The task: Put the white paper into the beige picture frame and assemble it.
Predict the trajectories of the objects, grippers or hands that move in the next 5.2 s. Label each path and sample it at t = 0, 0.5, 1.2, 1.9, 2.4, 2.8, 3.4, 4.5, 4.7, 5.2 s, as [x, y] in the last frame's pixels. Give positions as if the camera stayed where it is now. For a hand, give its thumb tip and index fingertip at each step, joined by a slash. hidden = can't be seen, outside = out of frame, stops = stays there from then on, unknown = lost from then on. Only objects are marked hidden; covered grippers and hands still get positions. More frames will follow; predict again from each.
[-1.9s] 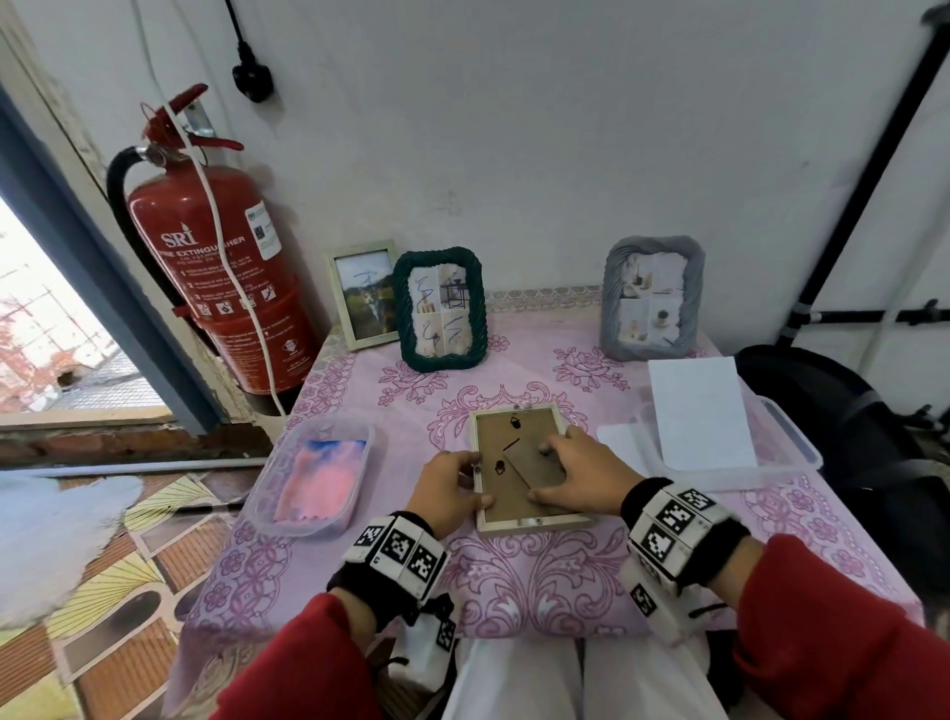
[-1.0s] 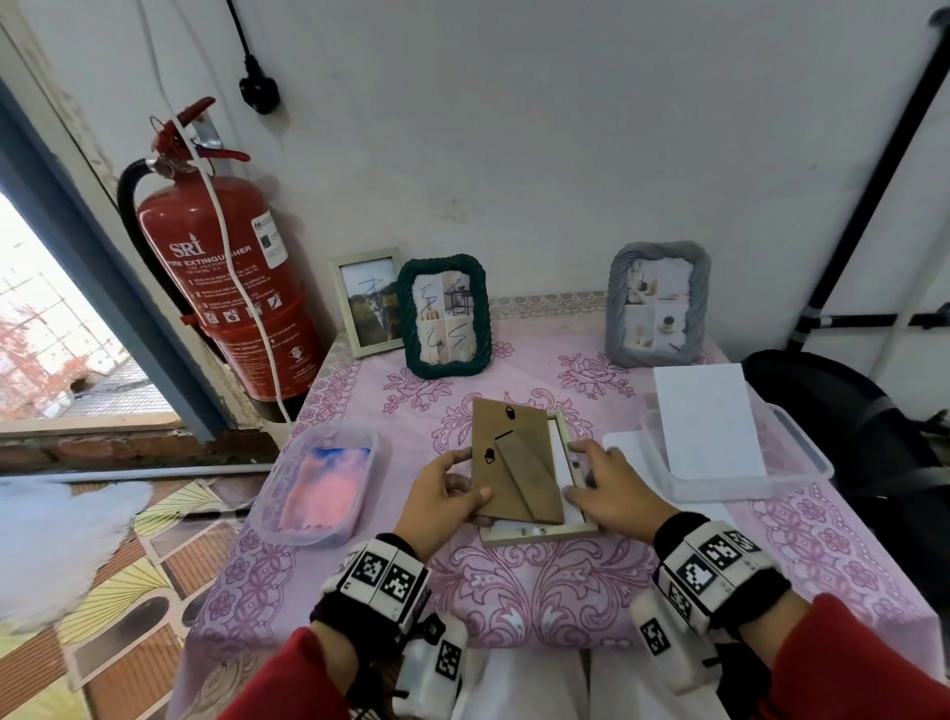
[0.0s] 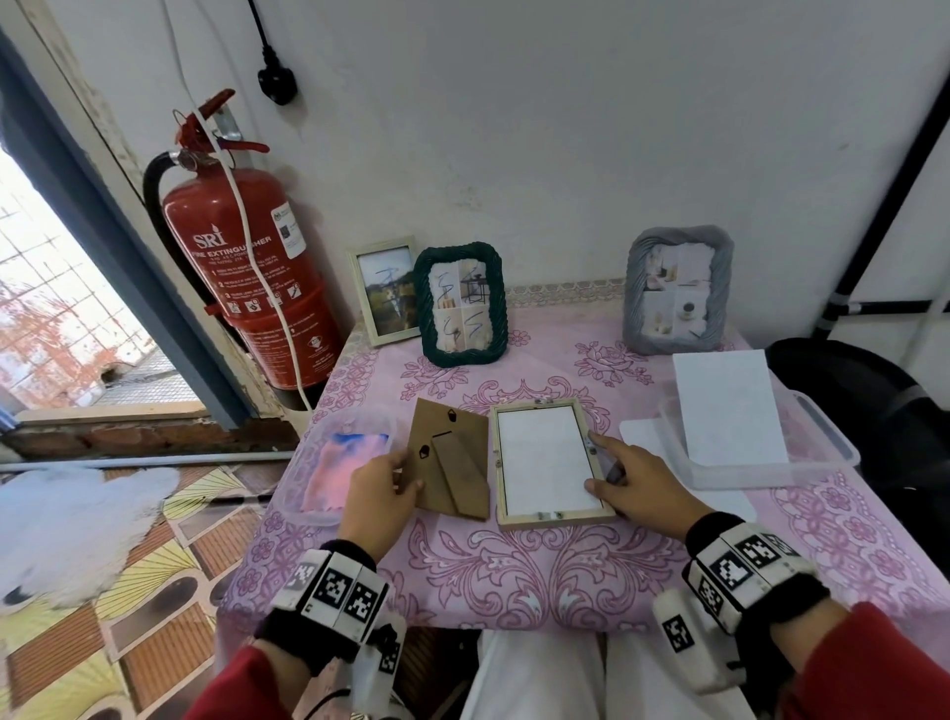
white paper sheet: [548, 460] [548, 460] [548, 460] [548, 460] [558, 445] [558, 451] [556, 447] [628, 448] [638, 458] [667, 478]
left hand: [417, 480]/[412, 450] [459, 476]/[455, 445] [485, 511]/[463, 453] [528, 502]/[521, 413] [536, 517]/[524, 429] [536, 510]/[530, 443] [531, 457]/[512, 409] [594, 450]/[584, 422] [599, 462]/[596, 434] [637, 481]/[631, 454]
right hand: [584, 480]/[587, 430] [584, 481]/[587, 429] [585, 480]/[587, 429] [590, 487]/[586, 436] [588, 486]/[586, 437] [586, 486]/[588, 436] [586, 485]/[588, 436] [764, 473]/[731, 467] [781, 478]/[736, 463] [786, 484]/[731, 465]

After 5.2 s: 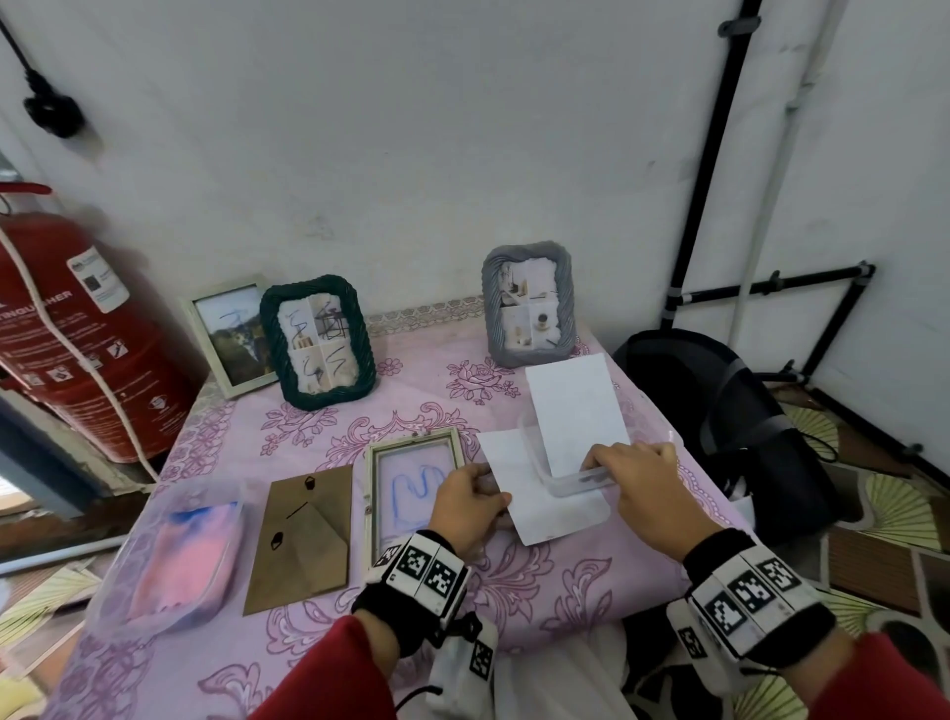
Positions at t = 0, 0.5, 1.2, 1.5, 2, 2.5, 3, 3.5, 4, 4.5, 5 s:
white paper sheet: [539, 487] [503, 448] stops
white paper with printed photo: [577, 413] [577, 413] [576, 411] [579, 410] [590, 400] [562, 369] [457, 394] [415, 474] [418, 493] stops
left hand: [504, 499]/[499, 472] [505, 461]/[514, 446] [545, 413]/[527, 403] [546, 408]/[533, 403] [544, 412]/[524, 387] [527, 391]/[519, 384] [415, 410]/[405, 387] [380, 492]/[370, 460] [393, 529]/[372, 471] [394, 531]/[381, 486] [335, 503]/[304, 482]
right hand: [628, 477]/[583, 468] [625, 466]/[579, 462] [609, 427]/[618, 387] [611, 421]/[626, 408] [623, 409]/[635, 393] [599, 376]/[610, 367] [489, 433]/[499, 385] [446, 488]/[450, 462] [456, 514]/[452, 454] [459, 510]/[443, 465] [453, 514]/[454, 449]

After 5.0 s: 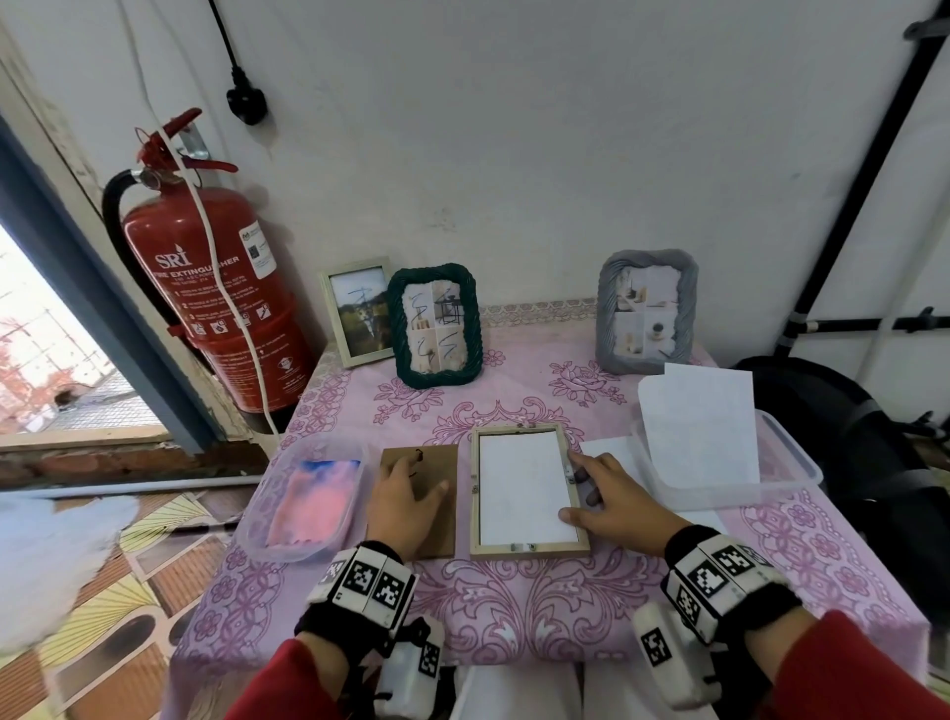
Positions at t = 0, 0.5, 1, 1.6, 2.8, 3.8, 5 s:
brown backing board: [417, 499] [427, 502] [434, 488] [434, 464] [517, 483] [525, 489] [524, 488]
left hand: [445, 478]/[415, 454] [455, 503]/[409, 467] [406, 457]/[393, 432] [410, 453]/[409, 415] [485, 494]/[469, 460] [498, 503]/[477, 464] [472, 470]/[470, 455]
right hand: [558, 508]/[562, 445] [558, 510]/[561, 449] [559, 511]/[562, 450] [559, 510]/[565, 451] [567, 491]/[569, 455] [562, 488]/[566, 459] [569, 461]/[573, 469]

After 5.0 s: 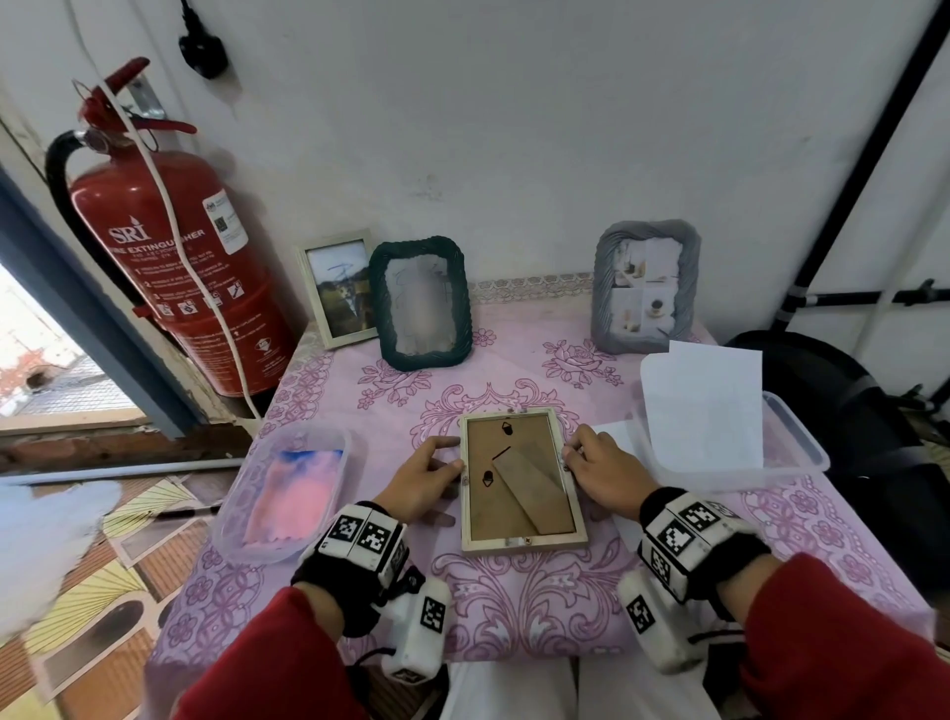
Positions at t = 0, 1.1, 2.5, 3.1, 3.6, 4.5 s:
left hand: [462, 459]/[460, 442] [465, 456]/[460, 438] [469, 457]/[460, 442] [462, 454]/[460, 444] [472, 459]/[462, 444] [469, 479]/[470, 466]
right hand: [564, 448]/[568, 456] [566, 446]/[570, 458] [556, 449]/[566, 447] [560, 448]/[569, 450] [557, 452]/[559, 452] [541, 475]/[544, 458]

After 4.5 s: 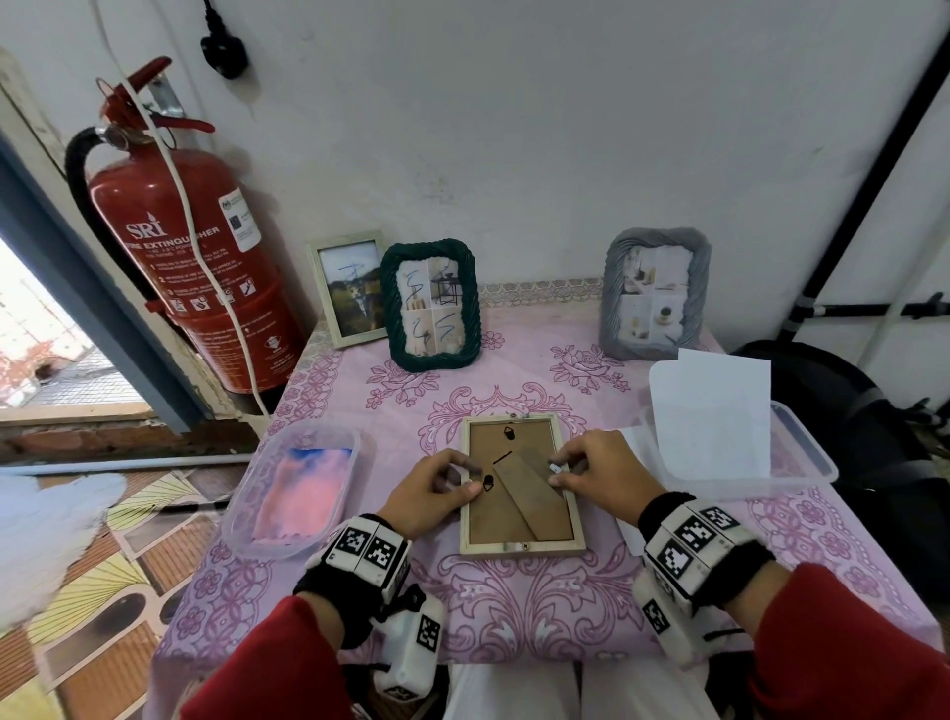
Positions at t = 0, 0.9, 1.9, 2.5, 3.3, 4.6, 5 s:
left hand: [476, 481]/[477, 468] [473, 483]/[481, 479] [510, 549]/[480, 459] [521, 548]/[495, 477] [517, 523]/[496, 477] [502, 483]/[482, 449] [481, 500]/[465, 472]
right hand: [548, 479]/[551, 462] [560, 479]/[543, 454] [548, 426]/[530, 397] [544, 438]/[527, 414] [557, 444]/[530, 421] [553, 444]/[527, 417] [549, 480]/[535, 461]

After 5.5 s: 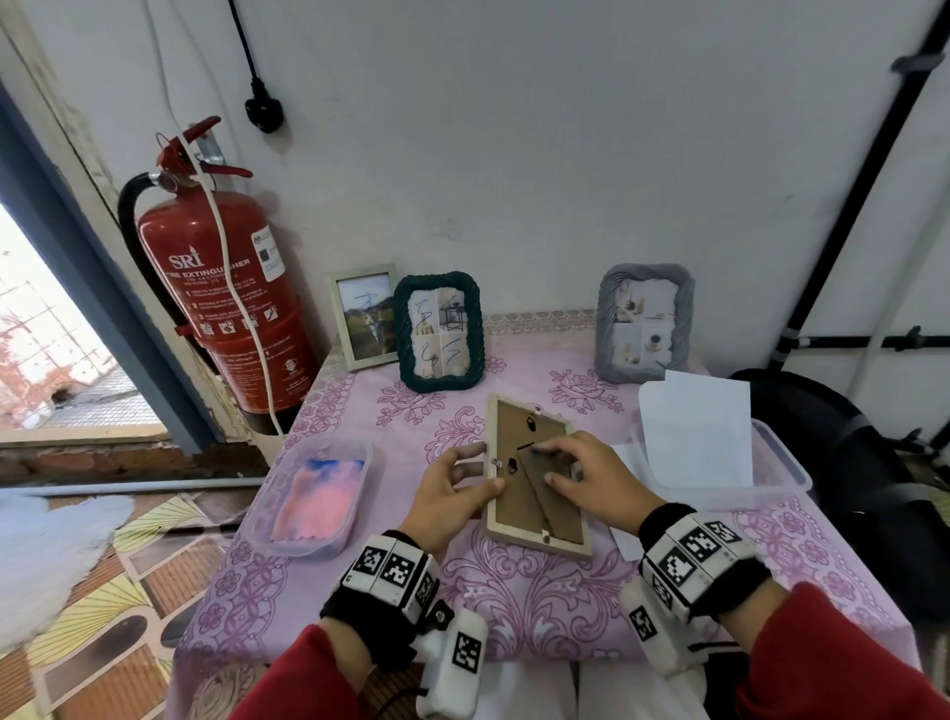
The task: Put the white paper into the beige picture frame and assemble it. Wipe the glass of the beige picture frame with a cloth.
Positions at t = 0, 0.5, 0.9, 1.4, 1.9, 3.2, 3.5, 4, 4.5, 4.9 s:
beige picture frame: [536, 475] [541, 396] [559, 377] [557, 391] [528, 442] [518, 493] stops
brown backing board: [536, 474] [559, 402] hidden hidden hidden hidden hidden hidden hidden hidden
white paper with printed photo: hidden hidden hidden [558, 388] [528, 440] [515, 490] [515, 490] [515, 490] [515, 490] hidden
pink and blue cloth: [318, 499] [318, 499] [318, 499] [318, 499] [318, 499] [318, 499] [330, 494] [321, 438] [489, 422] [522, 485]
left hand: [499, 481]/[485, 449] [542, 441]/[529, 377] [561, 431]/[551, 373] [487, 391]/[473, 349] [479, 422]/[475, 398] [341, 464]/[347, 449] [334, 525]/[338, 480] [318, 455]/[321, 431] [483, 438]/[486, 418] [515, 500]/[519, 467]
right hand: [546, 473]/[533, 444] [541, 364]/[548, 340] [559, 345]/[580, 331] [612, 342]/[609, 324] [568, 401]/[574, 372] [543, 495]/[555, 438] [541, 495]/[553, 438] [540, 494]/[554, 436] [552, 487]/[553, 442] [565, 472]/[548, 454]

